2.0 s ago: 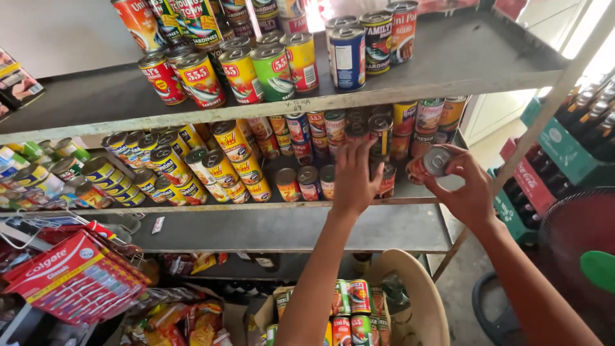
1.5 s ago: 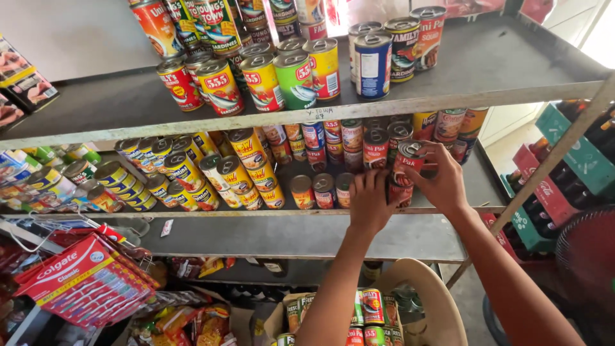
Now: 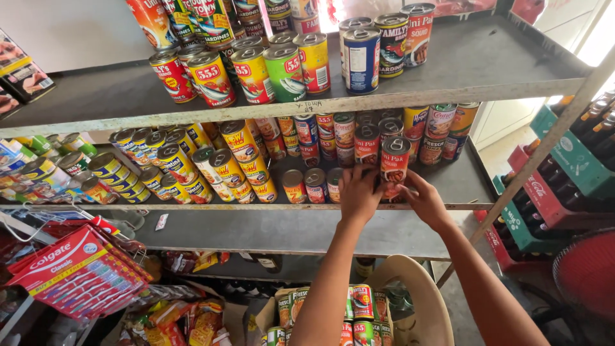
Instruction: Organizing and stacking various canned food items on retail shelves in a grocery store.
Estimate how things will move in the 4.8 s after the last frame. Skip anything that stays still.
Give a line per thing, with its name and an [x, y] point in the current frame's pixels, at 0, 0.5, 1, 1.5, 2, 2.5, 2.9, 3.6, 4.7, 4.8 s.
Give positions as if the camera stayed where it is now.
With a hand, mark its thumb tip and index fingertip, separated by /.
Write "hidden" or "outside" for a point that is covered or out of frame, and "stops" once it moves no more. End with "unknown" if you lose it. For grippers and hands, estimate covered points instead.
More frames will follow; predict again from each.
blue-label can: [361, 61] [361, 61] [361, 61] [361, 61] [361, 61] [361, 61] [361, 61] [377, 54] [428, 187] [426, 184]
left hand: [390, 184]/[380, 170] [395, 181]/[382, 163] [397, 182]/[381, 165] [395, 182]/[381, 161] [394, 184]/[380, 159] [396, 184]/[378, 157] [392, 172]/[381, 154] [393, 113]/[379, 86] [405, 235]/[415, 203] [405, 237]/[412, 201]
right hand: [397, 186]/[397, 169] [393, 187]/[394, 175] [394, 185]/[403, 161] [400, 177]/[398, 161] [399, 175]/[398, 159] [400, 178]/[401, 160] [442, 181]/[443, 168] [381, 64]/[399, 38] [429, 191]/[438, 178] [427, 195]/[439, 167]

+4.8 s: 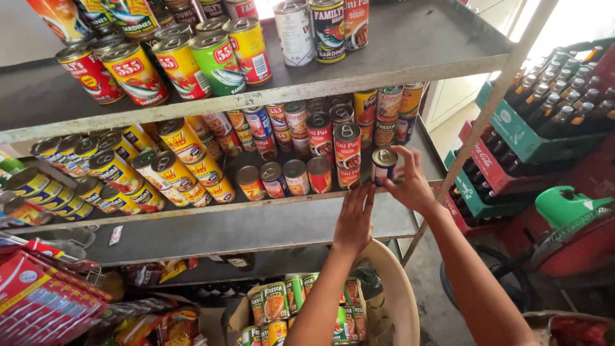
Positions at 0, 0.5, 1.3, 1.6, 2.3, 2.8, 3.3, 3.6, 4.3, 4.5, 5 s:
black Family's sardines can: [329, 31] [329, 31] [329, 31] [329, 31] [329, 31] [323, 30] [338, 26] [345, 26] [355, 29] [370, 15] [434, 139]
left hand: [368, 221]/[371, 185] [369, 218]/[371, 183] [342, 47]/outside [348, 45]/outside [341, 70]/outside [330, 68]/outside [342, 71]/outside [347, 63]/outside [359, 66]/outside [343, 69]/[330, 23] [399, 212]/[408, 190]
right hand: [384, 177]/[394, 149] [379, 183]/[394, 171] [364, 37]/outside [352, 60]/outside [345, 62]/outside [335, 42]/outside [338, 37]/[362, 11] [343, 33]/[371, 10] [342, 50]/[375, 9] [354, 40]/outside [415, 153]/[461, 125]

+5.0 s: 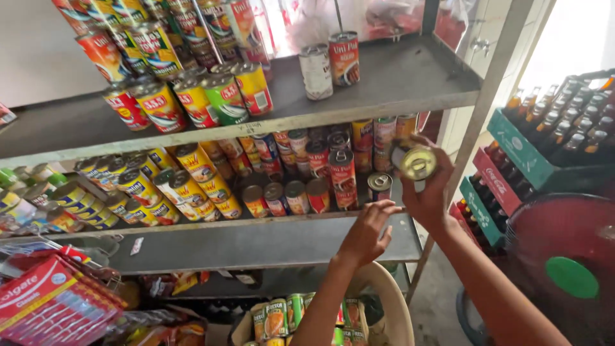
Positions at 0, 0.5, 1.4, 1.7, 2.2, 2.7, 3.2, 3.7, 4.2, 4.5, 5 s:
black Family's sardines can: [413, 160] [403, 186] [404, 187] [404, 187] [404, 187] [404, 187] [404, 187] [404, 187] [406, 185] [404, 184] [423, 131]
white Uni Pak can: [316, 72] [316, 72] [316, 72] [315, 59] [344, 83] [415, 177] [429, 189] [426, 180] [425, 182] [426, 186] [421, 198]
left hand: [389, 227]/[396, 207] [388, 243]/[397, 212] [330, 63]/[287, 30] [342, 68]/[294, 36] [347, 98]/[311, 60] [420, 188]/[412, 146] [402, 200]/[409, 172] [396, 197]/[408, 173] [409, 192]/[406, 171] [408, 191]/[403, 168] [428, 148]/[406, 100]
right hand: [398, 172]/[434, 148] [407, 197]/[415, 161] [366, 83]/[374, 30] [348, 89]/[367, 30] [388, 80]/[395, 41] [411, 208]/[415, 151] [429, 204]/[436, 184] [424, 188]/[434, 172] [431, 187]/[433, 179] [438, 191]/[433, 173] [413, 167]/[435, 110]

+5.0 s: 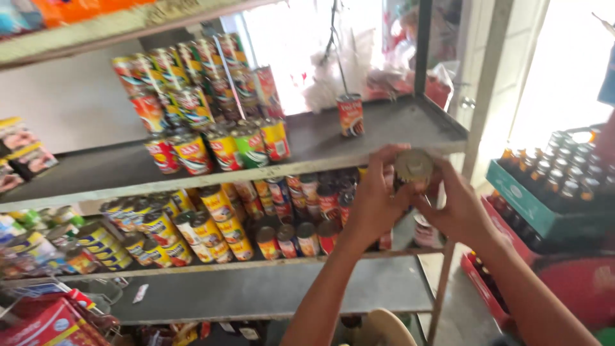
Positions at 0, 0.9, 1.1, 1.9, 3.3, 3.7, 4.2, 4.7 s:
black Family's sardines can: [413, 171] [309, 113] [310, 114] [313, 120] stops
red Uni Pak squid can: [351, 115] [348, 113] [352, 113] [367, 105] [399, 227] stops
left hand: [417, 184]/[397, 147] [312, 123]/[312, 93] [326, 124]/[334, 99] [335, 127]/[336, 121] [380, 234]/[383, 218] [376, 222]/[377, 197] [302, 176]/[298, 145] [256, 156]/[236, 133]
right hand: [408, 201]/[421, 155] [344, 142]/[345, 131] [358, 126]/[358, 107] [360, 111]/[378, 106] [401, 221]/[401, 217] [400, 211]/[396, 199] [334, 176]/[325, 163] [262, 149]/[251, 123]

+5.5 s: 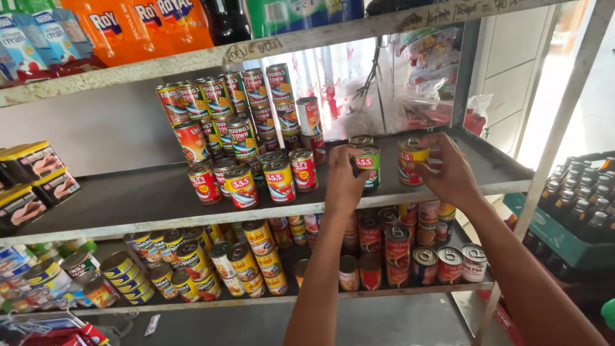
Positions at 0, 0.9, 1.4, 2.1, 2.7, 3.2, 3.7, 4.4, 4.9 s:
yellow and red 555 sardines can: [280, 181] [280, 181] [281, 186] [426, 118] [413, 119] [416, 123] [412, 125] stops
yellow and red 555 sardines can: [241, 187] [239, 187] [255, 185] [356, 170] [356, 169] [359, 169] [363, 170] [411, 72] [413, 75]
left hand: [374, 173]/[358, 152] [243, 195]/[210, 181] [259, 197]/[237, 175] [367, 181]/[348, 155] [417, 153]/[393, 130] [418, 155]/[400, 135] [374, 171]/[354, 152] [426, 74]/[400, 45] [432, 83]/[396, 48]
right hand: [410, 164]/[423, 143] [357, 177]/[352, 163] [278, 199]/[285, 181] [422, 129]/[446, 113] [404, 134]/[414, 99] [408, 143]/[427, 93] [434, 137]/[446, 105] [411, 178]/[417, 149] [409, 182]/[422, 158]

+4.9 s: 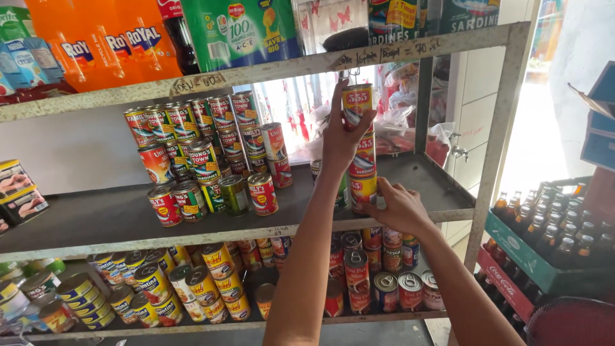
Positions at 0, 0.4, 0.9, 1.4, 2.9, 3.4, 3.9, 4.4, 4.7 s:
black Family's sardines can: [318, 173] [318, 173] [318, 173] [318, 173] [329, 177] [324, 187] [328, 189] [317, 177] [290, 183]
green 555 sardines can: [341, 190] [341, 190] [341, 190] [341, 190] [351, 184] [342, 178] [346, 178] [337, 169] [298, 171]
yellow and red 555 sardines can: [363, 192] [368, 183] [374, 183] [370, 163] stops
yellow and red 555 sardines can: [362, 156] [364, 150] [373, 146] [367, 132] stops
yellow and red 555 sardines can: [358, 108] [360, 106] [369, 103] [364, 92] [367, 102] stops
red Family's sardines can: [262, 194] [262, 194] [262, 194] [262, 194] [262, 194] [262, 194] [283, 192] [268, 191] [260, 190]
left hand: [375, 116]/[343, 81] [377, 158]/[344, 132] [376, 186]/[354, 165] [376, 192]/[365, 171] [337, 194]/[329, 163] [337, 180]/[305, 157] [290, 186]/[283, 172] [321, 191]/[318, 166] [287, 188]/[297, 168]
right hand: [361, 208]/[377, 185] [364, 202]/[383, 172] [376, 188]/[391, 171] [374, 176]/[382, 159] [346, 202]/[364, 174] [356, 189]/[354, 174] [349, 196]/[353, 165] [332, 194]/[343, 161] [296, 207]/[308, 165]

